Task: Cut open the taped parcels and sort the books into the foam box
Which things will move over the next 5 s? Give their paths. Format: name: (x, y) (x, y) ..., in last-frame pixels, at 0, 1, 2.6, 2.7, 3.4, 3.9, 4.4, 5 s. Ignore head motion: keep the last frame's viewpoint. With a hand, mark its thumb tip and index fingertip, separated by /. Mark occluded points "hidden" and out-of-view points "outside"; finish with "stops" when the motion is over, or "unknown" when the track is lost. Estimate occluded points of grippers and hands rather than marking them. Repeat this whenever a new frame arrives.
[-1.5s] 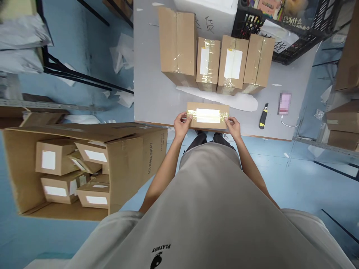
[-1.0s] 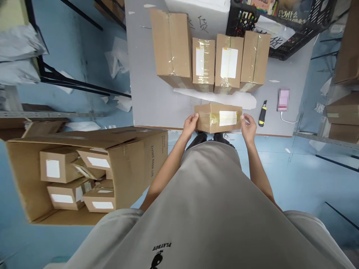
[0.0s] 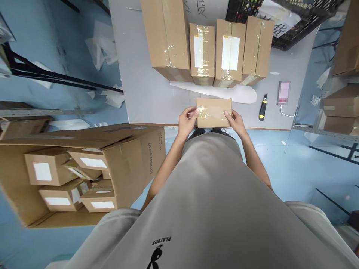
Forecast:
yellow and black utility knife: (263, 108) (263, 108) (263, 108) (262, 108) (256, 109) (213, 111) (209, 111) (212, 109)
left hand: (199, 109)/(196, 109) (201, 109)/(197, 107) (151, 69)/(141, 65) (162, 83)/(155, 80) (198, 115)/(195, 106) (200, 117)/(200, 106) stops
right hand: (225, 112)/(223, 110) (237, 110)/(232, 107) (251, 76)/(251, 78) (256, 91)/(258, 91) (257, 102)/(255, 104) (209, 112)/(214, 112) (206, 113)/(211, 111) (206, 110)/(206, 108)

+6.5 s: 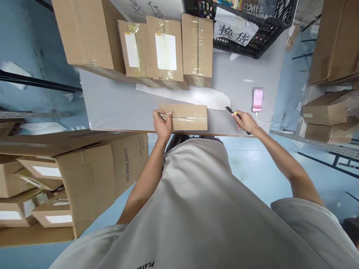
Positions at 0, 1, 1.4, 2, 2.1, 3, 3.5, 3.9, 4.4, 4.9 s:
small taped cardboard parcel: (184, 117) (170, 113) (164, 114) (164, 113) (164, 114) (166, 114) (169, 116) (167, 114) (163, 110) (165, 110)
yellow and black utility knife: (237, 119) (196, 109) (178, 110) (145, 121) (145, 122) (138, 120) (141, 129) (141, 128) (192, 121) (189, 115)
left hand: (170, 112)/(162, 114) (151, 103)/(158, 98) (152, 102)/(159, 98) (152, 105)/(157, 102) (152, 106)/(157, 102) (154, 106)/(158, 103) (155, 106)/(159, 104) (152, 102)/(157, 101) (180, 113)/(184, 107) (186, 115)/(188, 108)
right hand: (231, 115)/(233, 120) (193, 109)/(199, 103) (174, 119)/(182, 105) (153, 128)/(157, 115) (153, 128)/(157, 115) (148, 132)/(153, 115) (149, 138)/(156, 123) (152, 145)/(156, 131) (193, 126)/(197, 114) (192, 120)/(194, 109)

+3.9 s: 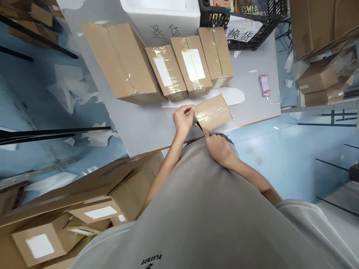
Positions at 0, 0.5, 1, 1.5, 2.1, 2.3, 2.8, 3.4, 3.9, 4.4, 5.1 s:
small taped cardboard parcel: (213, 114) (213, 110) (212, 110) (211, 110) (212, 111) (214, 112) (211, 114) (206, 119) (210, 113) stops
yellow and black utility knife: (203, 129) (236, 112) (230, 109) (228, 108) (232, 112) (234, 115) (246, 113) (224, 107) (225, 107) (202, 118) (201, 117)
left hand: (195, 108)/(195, 107) (226, 108)/(222, 104) (228, 109)/(225, 104) (226, 110)/(227, 104) (225, 112)/(227, 104) (226, 112)/(228, 106) (222, 118)/(220, 104) (192, 132)/(187, 123) (198, 120)/(189, 111) (199, 123)/(196, 113) (200, 122)/(196, 113)
right hand: (212, 141)/(206, 131) (237, 116)/(233, 107) (233, 112)/(228, 104) (233, 118)/(229, 105) (236, 119)/(234, 111) (239, 121)/(236, 113) (243, 113)/(240, 116) (224, 107)/(223, 113) (226, 109)/(222, 105) (204, 120)/(201, 116) (205, 118)/(200, 117)

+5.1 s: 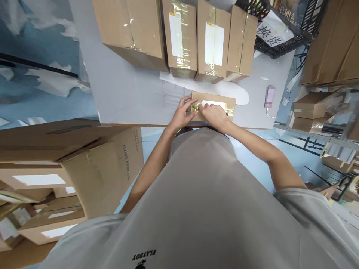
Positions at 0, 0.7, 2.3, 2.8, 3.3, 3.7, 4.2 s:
small taped cardboard parcel: (213, 108) (211, 109) (197, 103) (213, 108) (215, 112) stops
yellow and black utility knife: (202, 108) (246, 113) (226, 112) (234, 107) (212, 117) (205, 119) (202, 120)
left hand: (199, 112)/(197, 100) (197, 111)/(191, 100) (171, 96)/(169, 91) (192, 99)/(195, 95) (201, 104)/(202, 97) stops
right hand: (207, 111)/(201, 107) (247, 116)/(238, 115) (221, 108)/(222, 113) (230, 106)/(231, 106) (211, 121)/(210, 115) (204, 122)/(205, 116) (201, 122)/(202, 119)

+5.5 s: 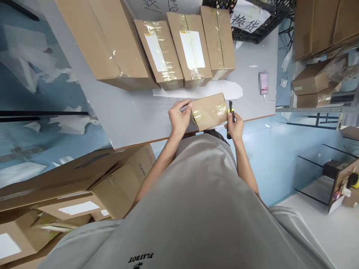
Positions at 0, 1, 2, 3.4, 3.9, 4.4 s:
small taped cardboard parcel: (209, 111) (202, 103) (201, 104) (206, 106) (189, 109) (188, 109)
yellow and black utility knife: (231, 118) (236, 99) (227, 103) (243, 99) (237, 95) (239, 101)
left hand: (192, 103)/(192, 102) (220, 100)/(214, 97) (220, 103)/(217, 98) (206, 111)/(194, 100) (185, 116)/(168, 111) (170, 121)/(162, 117)
right hand: (229, 111)/(226, 117) (224, 104)/(220, 98) (223, 108)/(222, 101) (238, 104)/(238, 99) (229, 101)/(229, 96) (215, 96)/(209, 101)

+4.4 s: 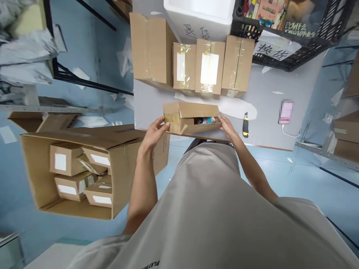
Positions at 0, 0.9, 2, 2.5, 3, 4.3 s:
small taped cardboard parcel: (192, 118) (209, 117) (215, 117) (216, 120) (217, 121) (190, 140)
small turquoise and yellow picture book: (208, 120) (208, 120) (208, 120) (234, 121) (224, 130) hidden
translucent white packing wrap: hidden (213, 117) (223, 116) (234, 117) (227, 117) hidden
left hand: (171, 123)/(170, 118) (211, 130)/(213, 127) (215, 125)/(218, 121) (230, 124)/(230, 113) (214, 123)/(217, 124) (192, 110)/(195, 110)
right hand: (220, 114)/(217, 116) (231, 113)/(234, 110) (233, 121)/(232, 109) (240, 120)/(234, 115) (232, 120)/(229, 118) (210, 115)/(215, 102)

